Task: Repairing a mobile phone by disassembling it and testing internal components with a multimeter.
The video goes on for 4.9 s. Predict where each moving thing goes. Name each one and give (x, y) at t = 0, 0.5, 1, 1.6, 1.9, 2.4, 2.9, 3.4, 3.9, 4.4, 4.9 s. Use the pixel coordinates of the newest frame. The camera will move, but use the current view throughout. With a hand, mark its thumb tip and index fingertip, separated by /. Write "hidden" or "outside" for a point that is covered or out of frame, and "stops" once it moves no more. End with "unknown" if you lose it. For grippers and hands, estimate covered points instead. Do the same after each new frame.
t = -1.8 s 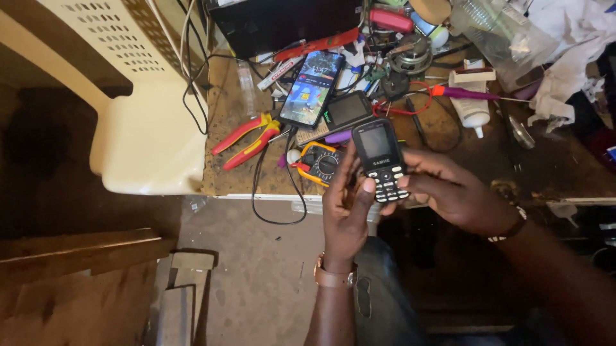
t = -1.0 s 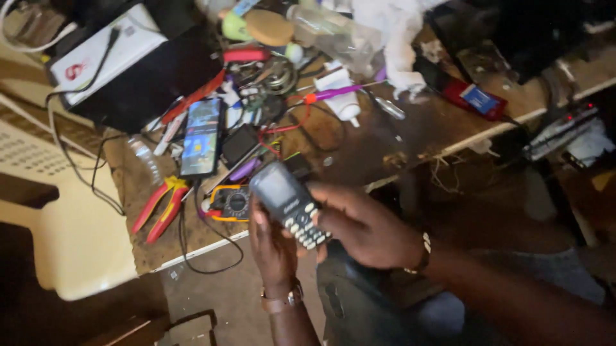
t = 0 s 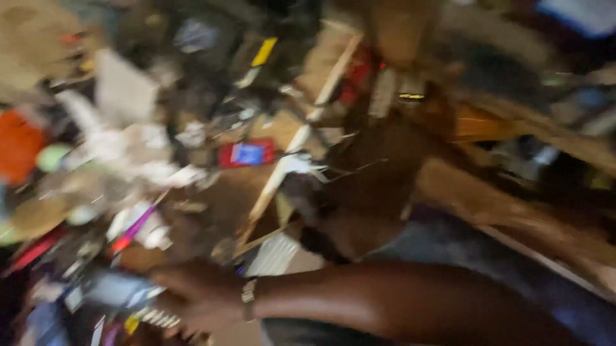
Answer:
black keypad mobile phone: (133, 300) outside outside outside outside outside outside outside (136, 334) (128, 335) (138, 333)
right hand: (155, 294)/(166, 296) outside outside outside outside outside outside outside (161, 344)/(122, 322) (157, 344)/(134, 318) outside/(149, 343)

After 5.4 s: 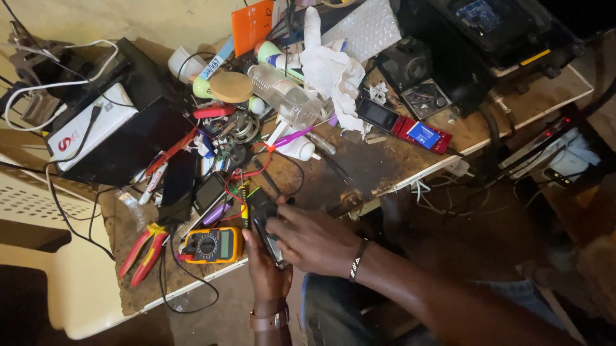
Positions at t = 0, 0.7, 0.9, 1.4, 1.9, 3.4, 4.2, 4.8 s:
black keypad mobile phone: (266, 227) (267, 231) (266, 233) (269, 231) (260, 232) (247, 236) (238, 242) (224, 245)
flat silver phone battery: hidden hidden hidden hidden (296, 190) (310, 178) stops
purple screwdriver with orange cap: (291, 137) (291, 137) (291, 137) (291, 137) (291, 137) (291, 137) (275, 112) (266, 115)
white glue tube: (295, 144) (295, 144) (295, 144) (295, 144) (295, 144) (295, 144) (286, 111) (274, 128)
crumpled white paper: (333, 77) (333, 77) (333, 77) (333, 77) (333, 77) (329, 65) (320, 76) (313, 86)
clear plastic bottle: (285, 95) (285, 95) (285, 95) (285, 95) (285, 95) (275, 82) (261, 84) (261, 84)
left hand: (245, 233)/(271, 204) (234, 234)/(258, 204) (234, 235)/(259, 205) (238, 236)/(275, 216) (224, 236)/(273, 206) (215, 237)/(256, 201) (207, 244)/(248, 205) (191, 255)/(230, 209)
right hand: (282, 245)/(277, 235) (281, 239)/(281, 238) (277, 238)/(284, 240) (293, 246)/(288, 239) (308, 185)/(301, 168) (291, 93)/(273, 60) (287, 113)/(292, 97) (267, 141)/(266, 116)

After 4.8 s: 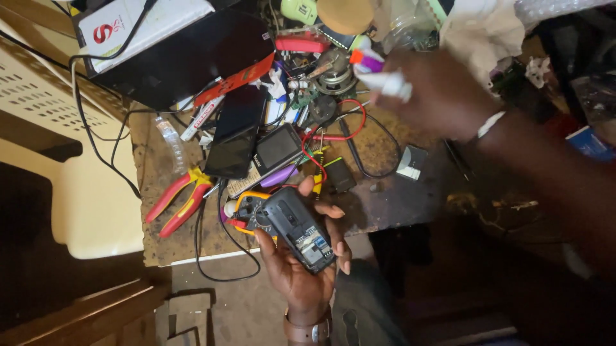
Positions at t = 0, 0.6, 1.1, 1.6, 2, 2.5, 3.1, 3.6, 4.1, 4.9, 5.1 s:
purple screwdriver with orange cap: (369, 62) (389, 98) stops
white glue tube: (385, 83) (361, 109) stops
crumpled white paper: (481, 34) (467, 26) (497, 1) (501, 9) (506, 8) (501, 13) outside outside hidden hidden hidden
blue cylindrical battery: hidden hidden (492, 47) (492, 47) hidden hidden hidden hidden (384, 197) (378, 205) (378, 206)
small round speaker with wire: hidden hidden hidden hidden hidden hidden hidden hidden (399, 176) (382, 181) (380, 181)
left hand: (257, 234)/(310, 181) (262, 234)/(313, 185) (268, 232)/(316, 186) (271, 231)/(318, 186) (272, 230)/(318, 187) (273, 230)/(318, 186) (272, 228)/(319, 186) (274, 231)/(321, 188) (260, 233)/(310, 185) (253, 235)/(303, 185) (254, 235)/(305, 185)
right hand: (376, 99)/(380, 64) (440, 94)/(477, 23) outside (502, 26)/(498, 23) (488, 63)/(510, 56) (481, 60)/(500, 35) (485, 42)/(512, 42) (516, 17)/(529, 25) (418, 195)/(382, 179) (375, 199)/(392, 160) (370, 206)/(388, 165)

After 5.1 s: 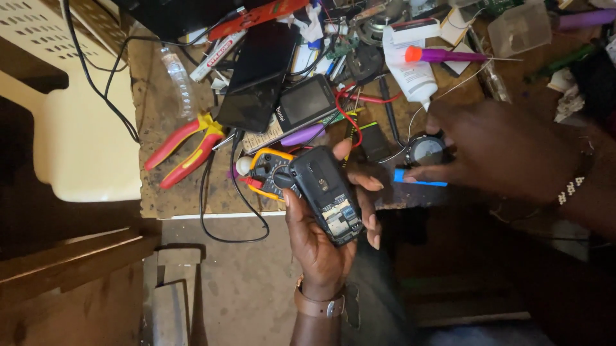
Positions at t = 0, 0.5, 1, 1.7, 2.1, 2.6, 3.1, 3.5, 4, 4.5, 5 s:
black keypad mobile phone: (326, 195) (324, 195) (329, 185) (332, 190) (315, 193) (328, 196) (327, 194) (334, 197) (320, 187) (357, 197) (358, 197)
blue cylindrical battery: (421, 178) (417, 183) (405, 181) (411, 187) (416, 192) (428, 167) (437, 173) (463, 195) (424, 158) (453, 86) (472, 96)
small round speaker with wire: (425, 151) (418, 168) (409, 172) (389, 185) (380, 191) (384, 175) (387, 178) (396, 200) (394, 176) (435, 116) (452, 99)
left hand: (285, 195)/(346, 143) (284, 194)/(345, 142) (366, 195)/(345, 143) (385, 198)/(341, 149) (357, 200)/(328, 147) (372, 208)/(358, 157) (369, 206)/(366, 159) (376, 215)/(384, 171) (373, 195)/(362, 183) (399, 193)/(384, 164) (395, 192)/(381, 167)
right hand: (410, 178)/(436, 133) (420, 202)/(412, 146) (420, 209)/(396, 153) (401, 201)/(374, 168) (418, 220)/(378, 154) (421, 167)/(381, 143) (428, 164)/(385, 147) (449, 179)/(370, 182) (405, 204)/(368, 157) (425, 140)/(433, 84) (442, 112)/(460, 60)

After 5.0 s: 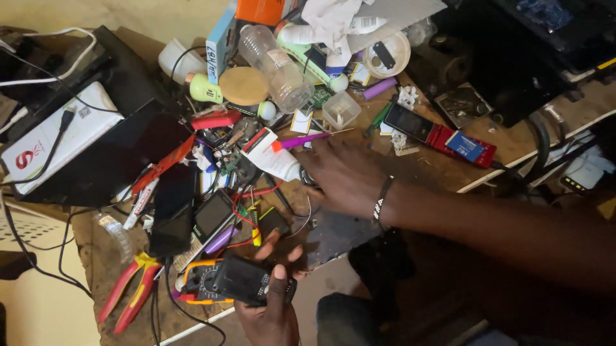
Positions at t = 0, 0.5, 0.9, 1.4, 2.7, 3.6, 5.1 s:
purple screwdriver with orange cap: (300, 141) (300, 141) (300, 141) (300, 141) (290, 153) (286, 136) (286, 136)
blue cylindrical battery: (315, 174) (334, 176) stops
purple cylindrical battery: (379, 88) (379, 88) (376, 92) hidden (394, 83) stops
right hand: (304, 188)/(298, 152) (408, 75)/(413, 81) (386, 96)/(379, 91) (364, 80)/(371, 76) (338, 148)/(316, 148) (341, 122)/(313, 102) (344, 130)/(332, 117)

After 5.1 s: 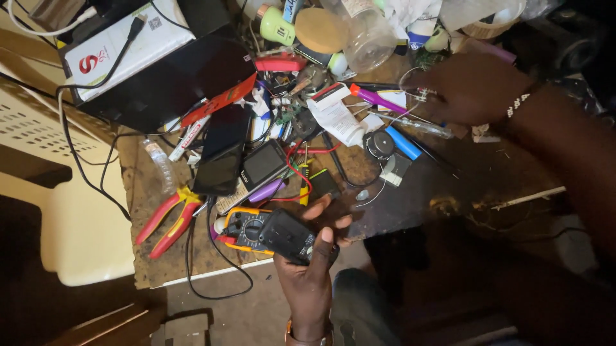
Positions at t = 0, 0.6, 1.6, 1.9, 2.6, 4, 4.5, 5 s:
black keypad mobile phone: (295, 238) (291, 238) (288, 238) (288, 238) (283, 238) (276, 238) stops
white glue tube: (337, 116) (347, 89) (364, 73) (343, 86) hidden (365, 72) stops
left hand: (327, 230)/(320, 209) (323, 228)/(317, 209) (319, 229)/(317, 207) (320, 229)/(319, 209) (311, 231)/(312, 209) (305, 230)/(307, 207) stops
right hand: (422, 103)/(406, 86) (354, 119)/(356, 84) (377, 131)/(359, 132) (338, 100)/(320, 67) (313, 102)/(322, 70) (320, 133)/(302, 123) (319, 116)/(300, 105) (307, 99)/(277, 80)

